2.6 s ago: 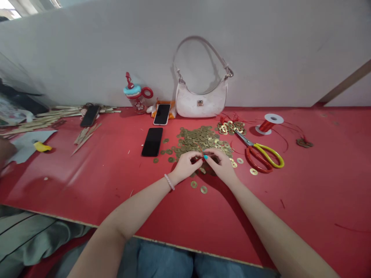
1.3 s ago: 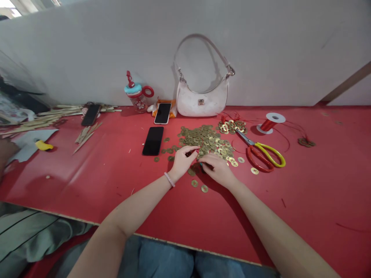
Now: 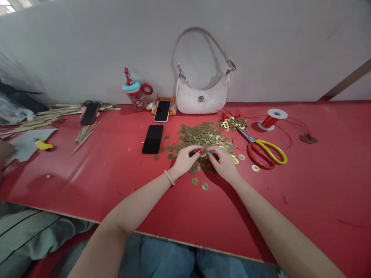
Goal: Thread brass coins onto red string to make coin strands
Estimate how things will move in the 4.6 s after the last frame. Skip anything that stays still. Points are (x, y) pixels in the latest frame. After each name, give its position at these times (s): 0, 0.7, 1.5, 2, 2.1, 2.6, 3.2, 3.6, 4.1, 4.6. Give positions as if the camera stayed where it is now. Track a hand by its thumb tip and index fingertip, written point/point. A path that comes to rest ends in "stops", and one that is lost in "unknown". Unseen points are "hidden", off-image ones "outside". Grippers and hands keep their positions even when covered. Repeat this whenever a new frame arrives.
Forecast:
red string with brass coins: (202, 155) (202, 154) (203, 154) (205, 156) (205, 156) (210, 158) (202, 156) (202, 155) (204, 157) (204, 158)
left hand: (201, 153)/(204, 149) (199, 152)/(204, 147) (199, 152)/(204, 149) (201, 154)/(204, 152) (201, 154)/(204, 152) (207, 160)/(211, 160) (200, 151)/(204, 150) stops
right hand: (209, 154)/(206, 154) (209, 155)/(205, 154) (210, 155)/(206, 153) (210, 153)/(207, 153) (209, 154)/(206, 152) (214, 149)/(213, 148) (206, 157)/(203, 157) (206, 156)/(203, 157) (205, 155)/(207, 152) (206, 154)/(206, 153)

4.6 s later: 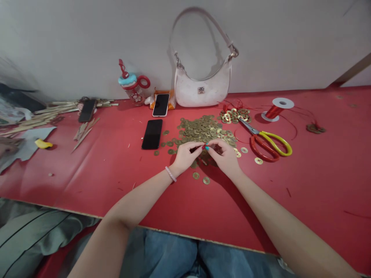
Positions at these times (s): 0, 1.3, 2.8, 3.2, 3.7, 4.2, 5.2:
left hand: (202, 148)/(206, 145) (206, 152)/(209, 150) (203, 148)/(206, 146) (199, 143)/(201, 141) (203, 147)/(206, 145) (204, 149)/(208, 147) (208, 153)/(212, 153)
right hand: (208, 148)/(207, 147) (209, 148)/(212, 148) (207, 149)/(207, 143) (208, 151)/(205, 145) (211, 147)/(205, 140) (209, 147)/(205, 146) (214, 143)/(211, 143)

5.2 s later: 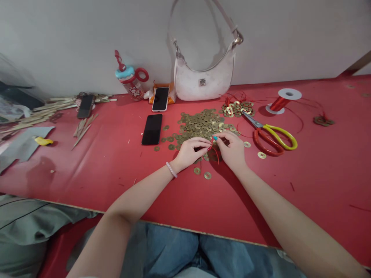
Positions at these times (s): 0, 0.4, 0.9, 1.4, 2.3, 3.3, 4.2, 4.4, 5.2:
left hand: (209, 148)/(213, 148) (204, 143)/(207, 140) (204, 144)/(205, 141) (203, 141)/(204, 139) (205, 146)/(210, 144) (208, 145)/(209, 142) (205, 144)/(208, 141) (205, 144)/(208, 141) (211, 150)/(214, 149)
right hand: (216, 138)/(213, 138) (213, 142)/(212, 133) (212, 143)/(210, 143) (215, 143)/(212, 142) (214, 142)/(211, 142) (215, 142)/(214, 145) (215, 139)/(213, 143) (217, 137)/(214, 137) (214, 140)/(212, 138)

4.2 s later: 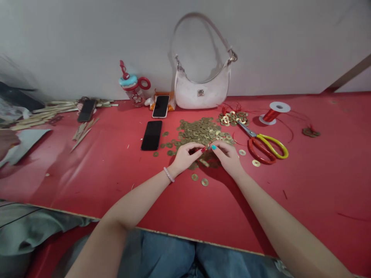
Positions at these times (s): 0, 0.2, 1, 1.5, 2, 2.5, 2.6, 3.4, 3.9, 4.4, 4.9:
left hand: (202, 152)/(205, 148) (202, 152)/(205, 149) (208, 157)/(211, 157) (202, 149)/(204, 148) (203, 150)/(204, 148) (201, 147)/(203, 147) (202, 147)/(203, 147) (202, 150)/(204, 149) (202, 151)/(205, 149) (202, 153)/(205, 150) (204, 153)/(205, 151)
right hand: (212, 147)/(210, 151) (214, 145)/(211, 145) (211, 147)/(209, 146) (205, 154)/(204, 152) stops

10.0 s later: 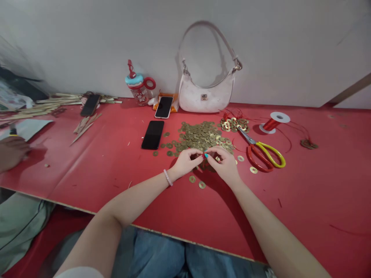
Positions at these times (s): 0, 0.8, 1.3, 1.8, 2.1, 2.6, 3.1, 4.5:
left hand: (205, 157)/(205, 159) (203, 151)/(204, 153) (201, 149)/(203, 152) (203, 151)/(205, 154) (203, 153)/(206, 155) (204, 155)/(208, 155) (204, 155)/(208, 154) (205, 158)/(206, 160)

